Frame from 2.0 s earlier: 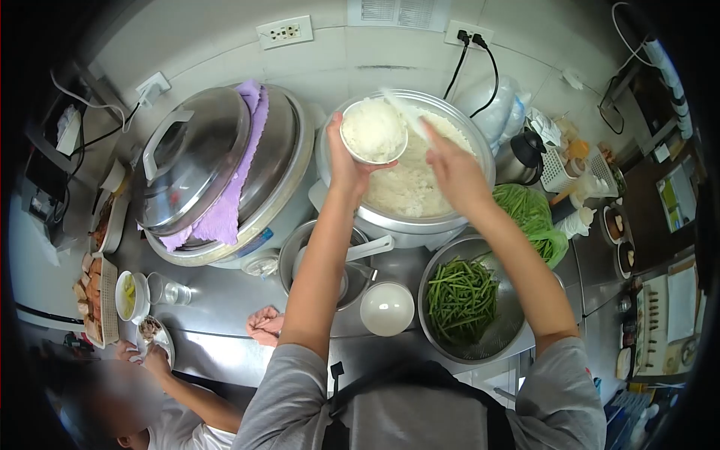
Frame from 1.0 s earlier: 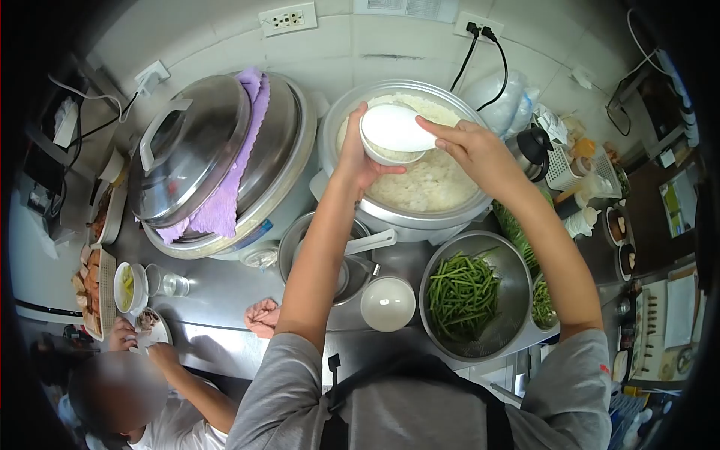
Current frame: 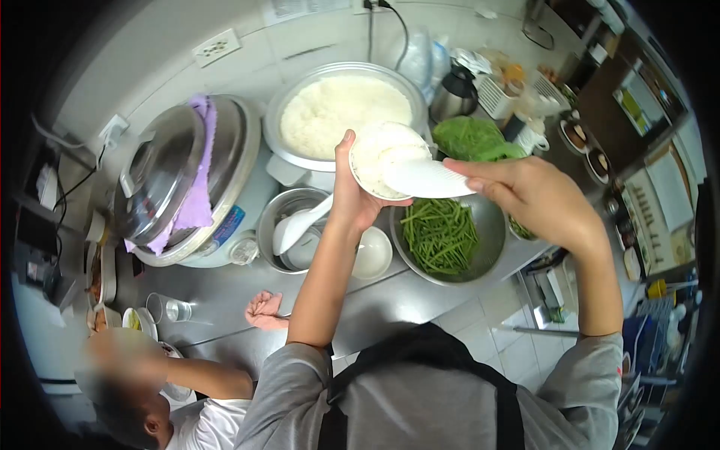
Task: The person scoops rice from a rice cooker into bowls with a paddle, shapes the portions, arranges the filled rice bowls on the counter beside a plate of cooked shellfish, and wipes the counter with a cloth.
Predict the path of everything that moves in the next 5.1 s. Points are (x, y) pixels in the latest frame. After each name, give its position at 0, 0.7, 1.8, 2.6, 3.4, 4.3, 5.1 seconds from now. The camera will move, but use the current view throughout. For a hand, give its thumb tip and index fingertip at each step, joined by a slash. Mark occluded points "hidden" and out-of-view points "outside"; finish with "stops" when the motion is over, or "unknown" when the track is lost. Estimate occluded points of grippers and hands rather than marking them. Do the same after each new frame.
white plastic rice paddle: (436, 179) (607, 238) (620, 265) (618, 238) (441, 99) (381, 116) (376, 101)
small white bowl: (388, 161) (595, 231) (620, 248) (627, 250) hidden hidden hidden
small white bowl: (370, 253) (370, 253) (370, 253) (370, 253) (366, 253) (299, 97) (280, 109)
left hand: (347, 131)/(398, 135) (580, 214)/(578, 198) (606, 242)/(604, 242) (555, 267)/(550, 271) (346, 261)/(335, 249) (297, 111)/(276, 109) (256, 113)/(259, 108)
right hand: (484, 185)/(462, 166) (609, 267)/(613, 242) (614, 269)/(617, 265) (615, 251)/(610, 250) (468, 108)/(455, 96) (398, 114)/(398, 111) (392, 84)/(395, 89)

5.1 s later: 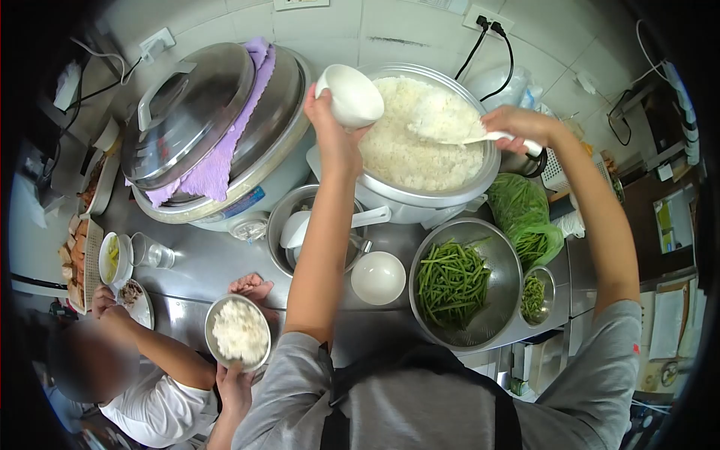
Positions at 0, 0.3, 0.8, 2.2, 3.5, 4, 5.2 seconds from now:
white plastic rice paddle: (459, 137) (451, 102) (425, 119) (464, 112) (456, 171) (388, 99) (359, 73)
small white bowl: (350, 97) (428, 112) (412, 127) (386, 99) (371, 100) (375, 106) (388, 107)
left hand: (323, 93)/(327, 85) (397, 92)/(402, 95) (386, 100)/(411, 102) (351, 91)/(387, 85) (352, 95)/(348, 82) (363, 95)/(357, 85) (338, 88)/(377, 84)
right hand: (485, 128)/(485, 134) (473, 86)/(481, 91) (453, 105)/(451, 98) (483, 115)/(479, 108) (465, 158)/(458, 165) (408, 150)/(410, 112) (414, 84)/(382, 71)

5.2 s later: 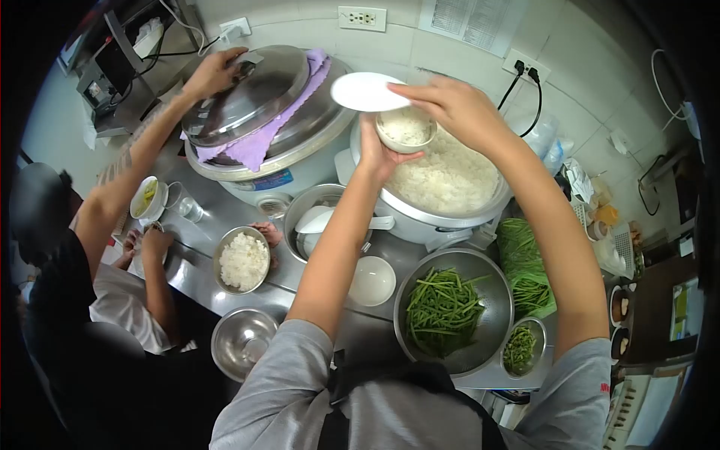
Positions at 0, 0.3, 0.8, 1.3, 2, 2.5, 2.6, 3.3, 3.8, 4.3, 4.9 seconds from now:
white plastic rice paddle: (378, 92) (432, 133) (513, 150) (525, 251) (608, 322) (629, 398) (622, 409) hidden hidden outside (564, 306)
small white bowl: (406, 127) (422, 138) (463, 166) (506, 244) (601, 345) (609, 396) (606, 415) outside (565, 440) stops
left hand: (367, 104)/(405, 107) (390, 109)/(420, 118) (418, 130)/(443, 131) (451, 214)/(468, 188) (576, 287)/(584, 295) (605, 352)/(600, 370) (608, 376)/(599, 392) (569, 436)/(560, 442) (567, 422)/(565, 425) (551, 379)/(549, 379) (353, 275)/(343, 272)
right hand: (422, 107)/(397, 93) (470, 156)/(452, 137) (522, 192)/(512, 165) (554, 277)/(547, 249) (615, 354)/(618, 329) (615, 416)/(611, 403) (610, 423)/(607, 412) unknown

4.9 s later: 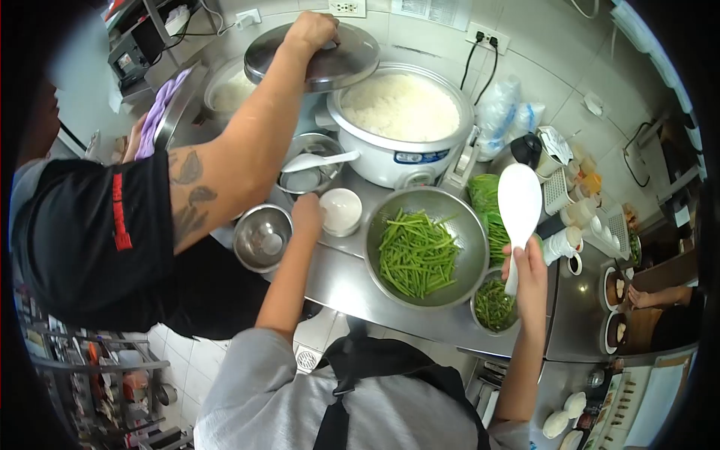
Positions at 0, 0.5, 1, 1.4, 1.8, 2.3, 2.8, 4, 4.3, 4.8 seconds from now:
white plastic rice paddle: (519, 216) (432, 84) (379, 78) (369, 87) (380, 106) (413, 120) (417, 66) (402, 72) (398, 82) (380, 108)
small white bowl: (339, 210) (341, 199) (342, 84) (335, 78) (349, 79) (340, 75) (404, 79) (364, 64) stops
left hand: (323, 207)/(315, 206) (318, 194)/(317, 178) (327, 90)/(320, 77) (322, 88)/(313, 75) (336, 89)/(325, 76) (328, 70)/(328, 73) (385, 64)/(397, 73) (338, 55)/(360, 57) stops
right hand: (518, 249)/(514, 233) (449, 94)/(444, 84) (392, 78)/(390, 76) (381, 89)/(378, 87) (393, 109)/(391, 110) (419, 113)/(422, 120) (436, 92)/(431, 73) (416, 74)/(414, 71) (409, 86)/(411, 87) (399, 108)/(405, 108)

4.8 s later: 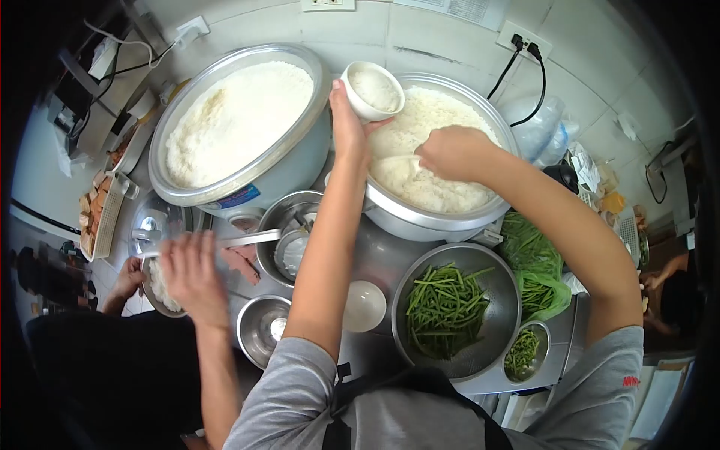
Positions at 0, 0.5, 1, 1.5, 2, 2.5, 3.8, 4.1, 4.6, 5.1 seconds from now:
white plastic rice paddle: (403, 163) (459, 161) (398, 96) (415, 85) (408, 100) (437, 92) (526, 180) (615, 367) (607, 449) outside
small white bowl: (372, 91) (375, 97) (383, 107) (394, 107) (399, 119) (402, 113) (410, 174) (572, 356) (597, 435) (561, 437)
left hand: (334, 83)/(355, 81) (345, 82)/(357, 84) (363, 83)/(369, 88) (354, 84)/(393, 88) (367, 90)/(402, 94) (369, 89)/(405, 95) (364, 162)/(378, 126) (531, 315)/(554, 268) (599, 412)/(604, 400) (569, 418)/(565, 420)
right hand: (431, 165)/(437, 162) (470, 163)/(476, 174) (415, 145)/(419, 108) (454, 124)/(439, 88) (461, 128)/(429, 96) (455, 133)/(447, 103) (533, 235)/(528, 188) (608, 402)/(618, 385) outside outside

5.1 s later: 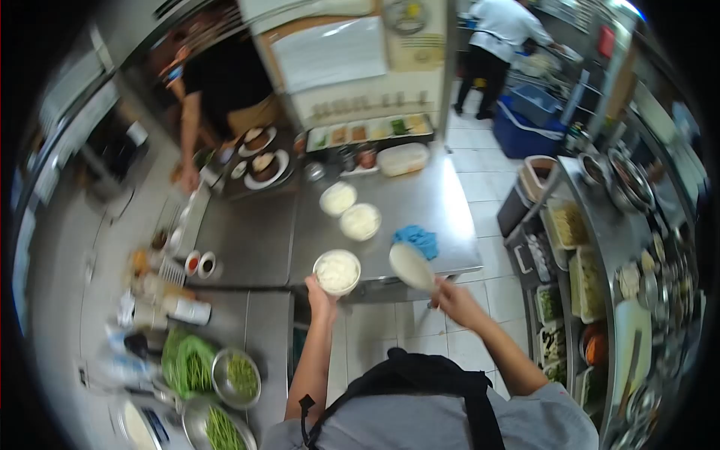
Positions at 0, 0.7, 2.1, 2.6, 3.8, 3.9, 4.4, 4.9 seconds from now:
white plastic rice paddle: (415, 271) (407, 284) hidden (130, 415) (145, 446) outside (145, 447) (111, 439)
small white bowl: (336, 272) (339, 233) hidden hidden hidden hidden hidden hidden
left hand: (309, 274)/(326, 264) (311, 235)/(312, 227) outside outside outside outside outside outside/(135, 449)
right hand: (434, 295)/(427, 274) (421, 307)/(417, 295) (120, 412)/(121, 410) (128, 411)/(126, 405) (144, 442)/(144, 437) outside/(149, 446) (137, 438)/(140, 436) (103, 432)/(103, 427)

